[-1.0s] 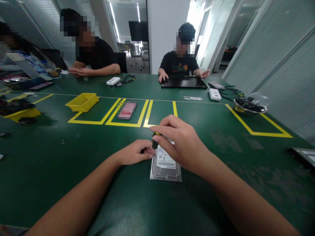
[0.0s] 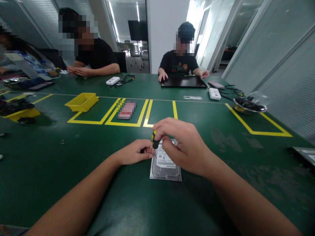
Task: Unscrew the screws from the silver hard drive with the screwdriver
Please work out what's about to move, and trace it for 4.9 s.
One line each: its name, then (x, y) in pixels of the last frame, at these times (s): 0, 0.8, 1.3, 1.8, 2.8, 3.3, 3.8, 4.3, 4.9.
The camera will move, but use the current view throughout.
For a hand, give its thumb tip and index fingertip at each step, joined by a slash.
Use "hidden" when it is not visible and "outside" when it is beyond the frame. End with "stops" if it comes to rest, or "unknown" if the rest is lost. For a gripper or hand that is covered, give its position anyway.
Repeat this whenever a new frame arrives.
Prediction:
right hand: (165, 138)/(156, 142) (159, 140)/(157, 140) (162, 136)/(150, 133) (162, 136)/(151, 136) (162, 138)/(150, 135) (161, 139)/(147, 134) (159, 140)/(147, 133) (157, 139)/(148, 132) (162, 139)/(147, 136)

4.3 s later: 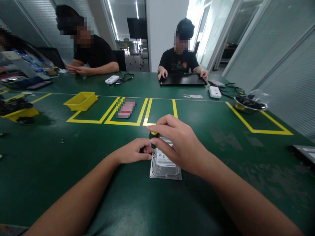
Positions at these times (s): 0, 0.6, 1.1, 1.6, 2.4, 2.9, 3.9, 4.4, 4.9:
right hand: (155, 138)/(147, 130) (161, 138)/(145, 135) (166, 138)/(150, 138) (157, 138)/(151, 139) (162, 136)/(146, 131) (160, 138)/(146, 132) (160, 137)/(145, 133) (164, 139)/(147, 136) (154, 138)/(154, 139)

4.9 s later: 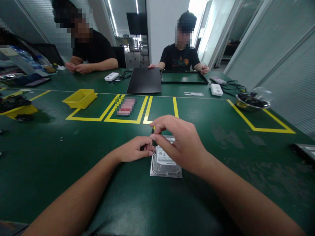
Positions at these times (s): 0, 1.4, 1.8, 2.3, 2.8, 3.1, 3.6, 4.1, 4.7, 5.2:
right hand: (156, 136)/(156, 137) (162, 135)/(147, 132) (162, 135)/(146, 129) (161, 136)/(144, 129) (152, 139)/(147, 132) (158, 136)/(146, 134) (161, 137)/(144, 132) (160, 137)/(142, 129) (160, 137)/(143, 129) (160, 137)/(145, 129)

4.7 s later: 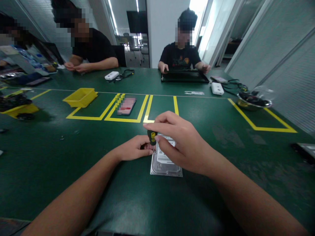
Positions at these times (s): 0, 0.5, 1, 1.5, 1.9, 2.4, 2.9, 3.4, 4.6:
right hand: (160, 136)/(143, 127) (160, 135)/(145, 127) (161, 133)/(144, 129) (160, 134)/(146, 131) (159, 135)/(149, 134) (166, 134)/(147, 133) (165, 134)/(151, 136) (159, 139)/(154, 142) (160, 140)/(148, 137)

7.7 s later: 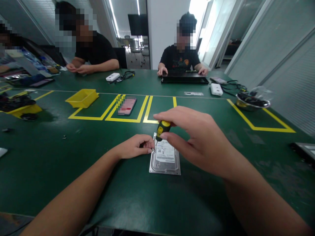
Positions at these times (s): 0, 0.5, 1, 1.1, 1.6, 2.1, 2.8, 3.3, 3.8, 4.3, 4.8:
black and yellow screwdriver: (162, 130) (175, 124) (173, 127) (174, 130) (173, 128) (175, 118) (177, 119) (182, 128) (188, 135) (191, 133) (195, 136)
right hand: (167, 133)/(154, 122) (179, 128)/(171, 112) (169, 137)/(171, 124) (169, 136)/(172, 128) (170, 134)/(174, 128) (181, 120)/(181, 121) (177, 120)/(181, 117) (182, 131)/(186, 128) (191, 140)/(195, 141) (191, 137)/(195, 133) (174, 180)/(171, 159)

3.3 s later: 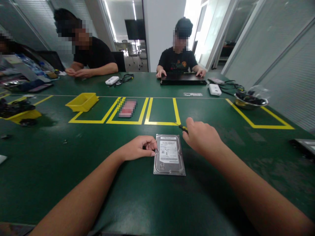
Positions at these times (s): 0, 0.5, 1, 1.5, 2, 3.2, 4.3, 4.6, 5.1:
black and yellow screwdriver: (185, 128) (191, 135) (194, 133) (198, 136) stops
small silver screw: (157, 151) (157, 151) (157, 151) (157, 150) hidden hidden hidden (69, 142) hidden
left hand: (157, 156)/(155, 150) (157, 155)/(156, 150) (157, 154)/(156, 149) (157, 151)/(156, 149) (151, 139)/(152, 139) unknown
right hand: (185, 131)/(189, 127) (194, 139)/(198, 141) (194, 137)/(197, 133) (181, 180)/(176, 159) (180, 178)/(173, 158) stops

